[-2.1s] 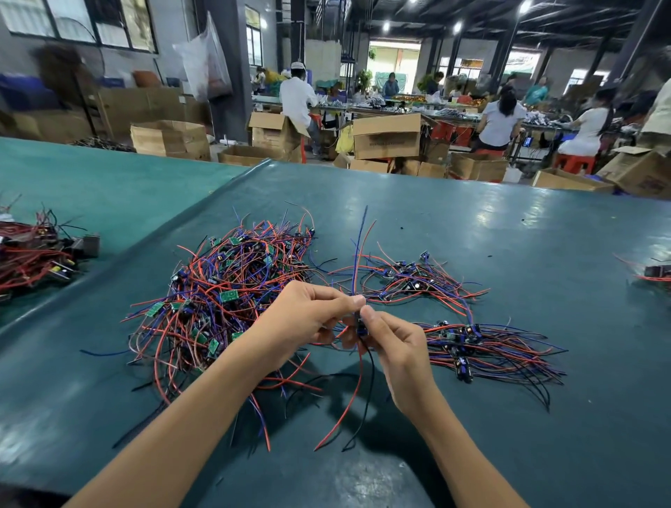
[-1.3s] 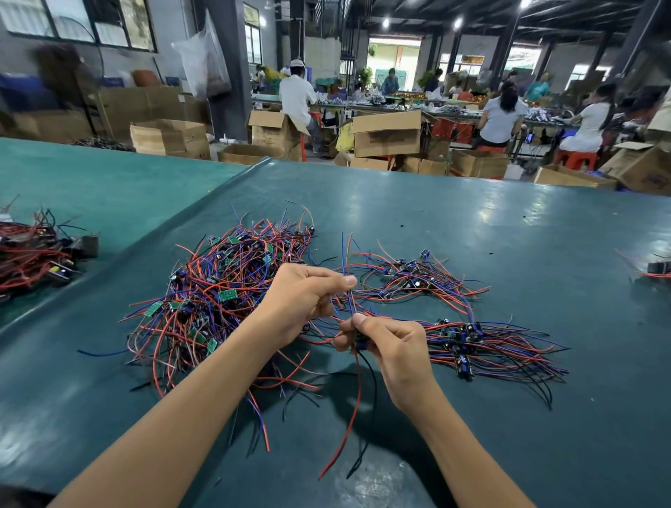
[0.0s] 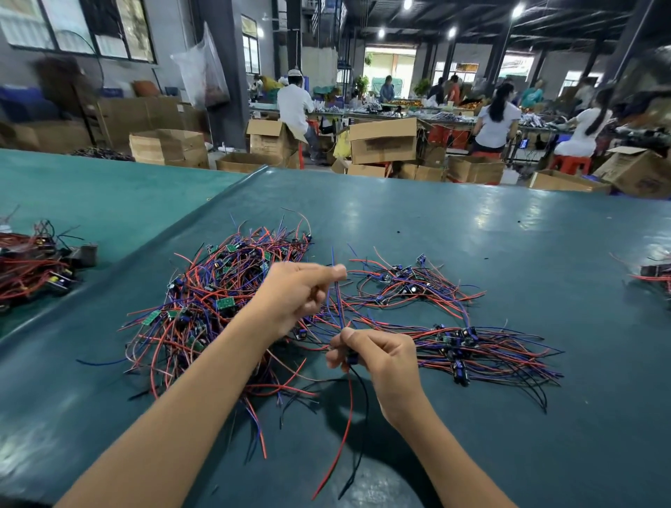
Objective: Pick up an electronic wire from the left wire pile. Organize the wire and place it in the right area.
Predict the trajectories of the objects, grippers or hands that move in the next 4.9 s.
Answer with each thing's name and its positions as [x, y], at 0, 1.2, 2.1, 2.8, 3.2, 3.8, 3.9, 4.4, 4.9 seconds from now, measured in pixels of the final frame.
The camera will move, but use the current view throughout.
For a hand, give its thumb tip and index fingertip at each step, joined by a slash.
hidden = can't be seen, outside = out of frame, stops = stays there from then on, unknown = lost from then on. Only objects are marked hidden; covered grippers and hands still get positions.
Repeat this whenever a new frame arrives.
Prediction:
small circuit board with colored wires: [351, 355] [355, 301] [339, 298] [328, 284] [319, 282] [310, 279] [309, 278] [348, 301] [369, 304]
left hand: [345, 273]/[340, 286] [359, 298]/[363, 312] [347, 302]/[359, 312] [335, 289]/[345, 299] [328, 286]/[337, 295] [317, 274]/[327, 283] [315, 275]/[326, 284] [354, 312]/[353, 330] [334, 310]/[358, 339]
right hand: [346, 327]/[330, 341] [374, 298]/[340, 308] [352, 315]/[342, 339] [331, 333]/[330, 363] [321, 350]/[331, 384] [328, 369]/[342, 406] [332, 378]/[341, 420] [363, 292]/[360, 309] [370, 311]/[360, 313]

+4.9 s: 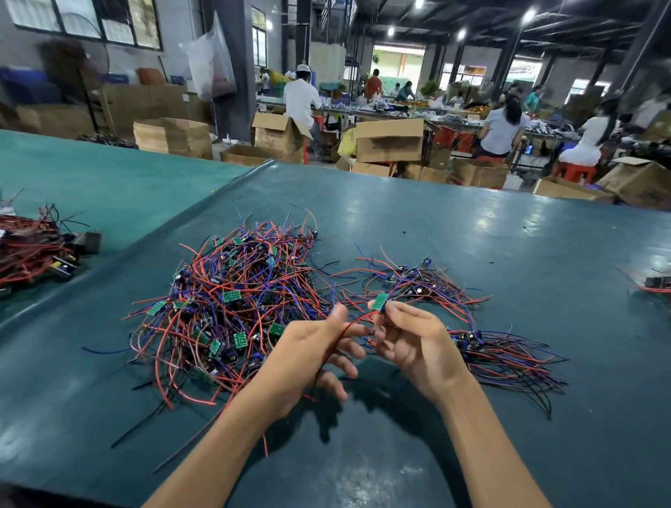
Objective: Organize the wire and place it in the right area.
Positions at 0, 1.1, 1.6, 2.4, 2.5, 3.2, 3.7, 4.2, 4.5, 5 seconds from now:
small circuit board with colored wires: [380, 303] [395, 294] [411, 253] [444, 337] [443, 338] hidden hidden hidden hidden hidden
small circuit board with colored wires: hidden hidden hidden hidden hidden hidden [284, 330] [298, 271] [313, 260] [347, 282]
left hand: [345, 308]/[367, 338] [310, 305]/[346, 336] [315, 308]/[345, 336] [317, 310]/[345, 334] [316, 310]/[344, 334] [297, 286]/[308, 274] [286, 343]/[290, 327] [299, 275]/[306, 264] [311, 261]/[318, 263] [349, 289]/[349, 288]
right hand: [380, 310]/[369, 311] [393, 289]/[392, 304] [409, 244]/[415, 256] [437, 330]/[448, 337] [436, 329]/[445, 336] [368, 322]/[366, 319] [337, 353]/[335, 351] [342, 353]/[339, 351] [342, 354]/[340, 349] [349, 343]/[345, 341]

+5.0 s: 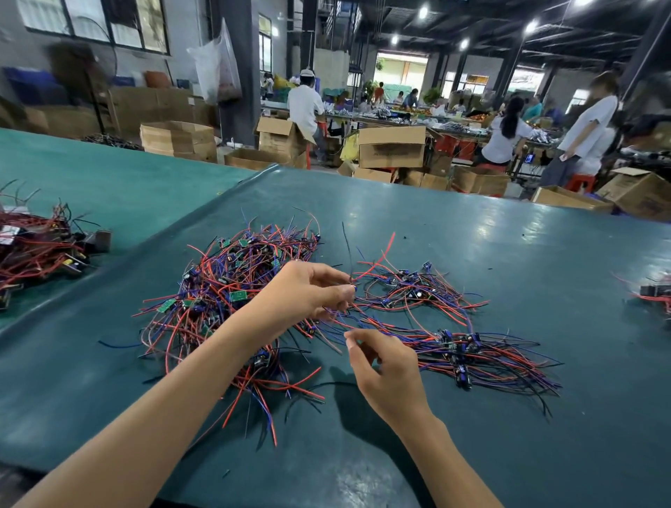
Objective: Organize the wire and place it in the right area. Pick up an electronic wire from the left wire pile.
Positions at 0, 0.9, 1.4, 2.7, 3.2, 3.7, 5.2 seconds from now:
small circuit board with colored wires: [350, 283] [405, 280] stops
small circuit board with colored wires: hidden hidden hidden [250, 304] [256, 292] [280, 280] [366, 330]
left hand: [352, 291]/[351, 289] [390, 281]/[393, 289] [281, 274]/[256, 279] [259, 310]/[246, 303] [241, 297]/[242, 294] [285, 270]/[281, 278] [364, 335]/[373, 326]
right hand: [350, 343]/[346, 340] [347, 346]/[341, 348] [345, 350]/[340, 346] [347, 349]/[343, 347] [344, 349]/[340, 348] [346, 348]/[341, 348] [380, 318]/[363, 327]

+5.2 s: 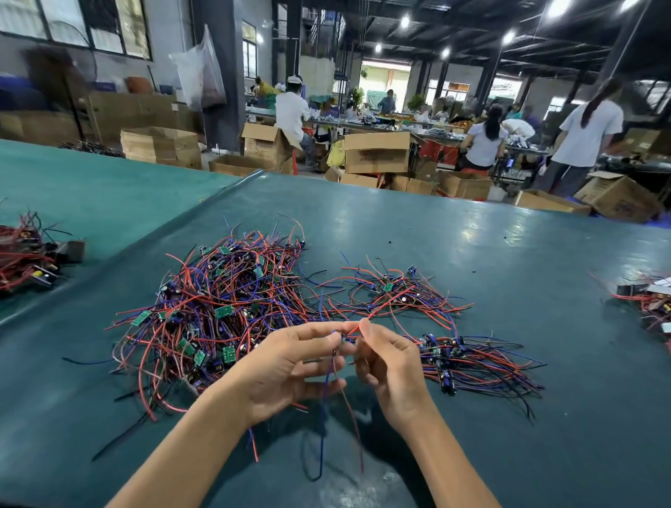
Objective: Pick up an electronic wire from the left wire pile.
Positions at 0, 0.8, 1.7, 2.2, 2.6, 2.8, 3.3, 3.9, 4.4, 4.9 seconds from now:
small circuit board with colored wires: [347, 337] [346, 329] [345, 346] [344, 366] [344, 364] [343, 362] [335, 348] [338, 320] [337, 311] [320, 287]
left hand: [345, 342]/[355, 333] [353, 340]/[351, 342] [350, 343]/[355, 361] [352, 353]/[354, 375] [348, 354]/[353, 371] [347, 352]/[352, 369] [338, 336]/[349, 354] [346, 303]/[357, 316] [342, 296]/[349, 316] [322, 266]/[330, 282]
right hand: [361, 324]/[345, 334] [348, 326]/[340, 334] [348, 336]/[345, 340] [354, 320]/[360, 330] [367, 283]/[367, 290] [363, 279]/[361, 282] [370, 276]/[375, 293] [329, 334]/[331, 350] [331, 340]/[323, 356] [332, 350]/[320, 365]

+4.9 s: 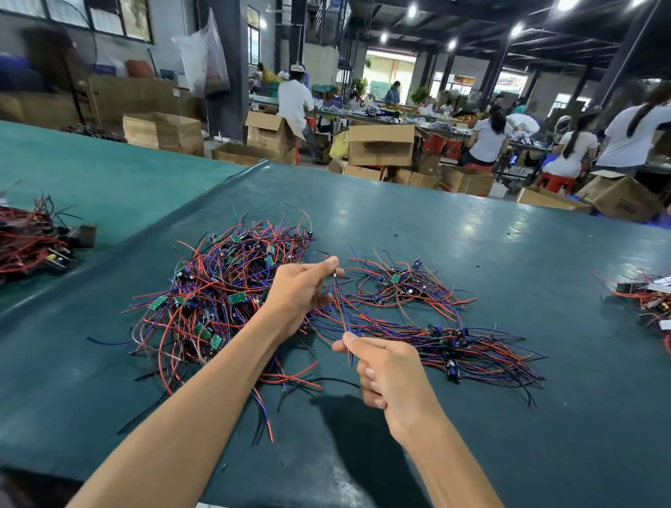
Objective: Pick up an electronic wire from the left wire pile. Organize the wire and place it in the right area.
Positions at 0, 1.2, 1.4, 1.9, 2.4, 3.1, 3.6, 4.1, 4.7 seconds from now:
small circuit board with colored wires: [334, 277] [335, 285] [328, 287] [361, 303] [472, 307] hidden hidden hidden hidden
small circuit board with colored wires: hidden hidden hidden hidden hidden hidden [285, 300] [291, 288] [306, 271]
left hand: [336, 256]/[343, 272] [336, 288]/[349, 285] [328, 282]/[335, 294] [369, 298]/[361, 301] [465, 305]/[476, 299] [424, 307]/[427, 282] [287, 310]/[292, 297] [299, 288]/[297, 284] [354, 231]/[345, 233]
right hand: [346, 337]/[334, 351] [427, 316]/[385, 342] [411, 315]/[378, 341] [392, 322]/[373, 353] [372, 355]/[389, 371] [368, 341]/[371, 366] [367, 335]/[370, 370] [368, 336]/[379, 376] [363, 337]/[370, 368]

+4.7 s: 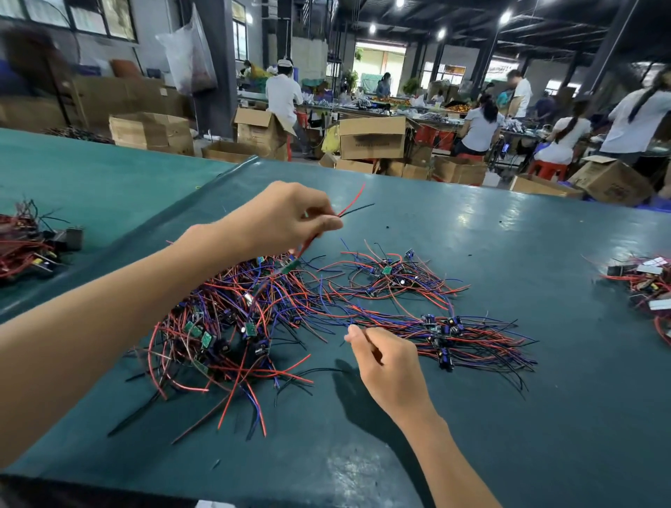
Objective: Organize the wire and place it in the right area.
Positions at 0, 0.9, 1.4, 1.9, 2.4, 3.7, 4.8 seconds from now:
small circuit board with colored wires: [292, 264] [357, 304] [352, 329] [344, 326] [340, 329] [348, 343] [364, 315]
left hand: [339, 222]/[331, 225] [367, 254]/[367, 273] [356, 309]/[366, 328] [354, 309]/[344, 319] [345, 303]/[353, 313] [341, 266]/[336, 271] [380, 318]/[373, 336]
right hand: [353, 328]/[361, 359] [356, 294]/[330, 295] [338, 322]/[346, 331] [339, 317]/[336, 338] [335, 313]/[325, 341] [346, 326]/[322, 348] [369, 305]/[344, 297]

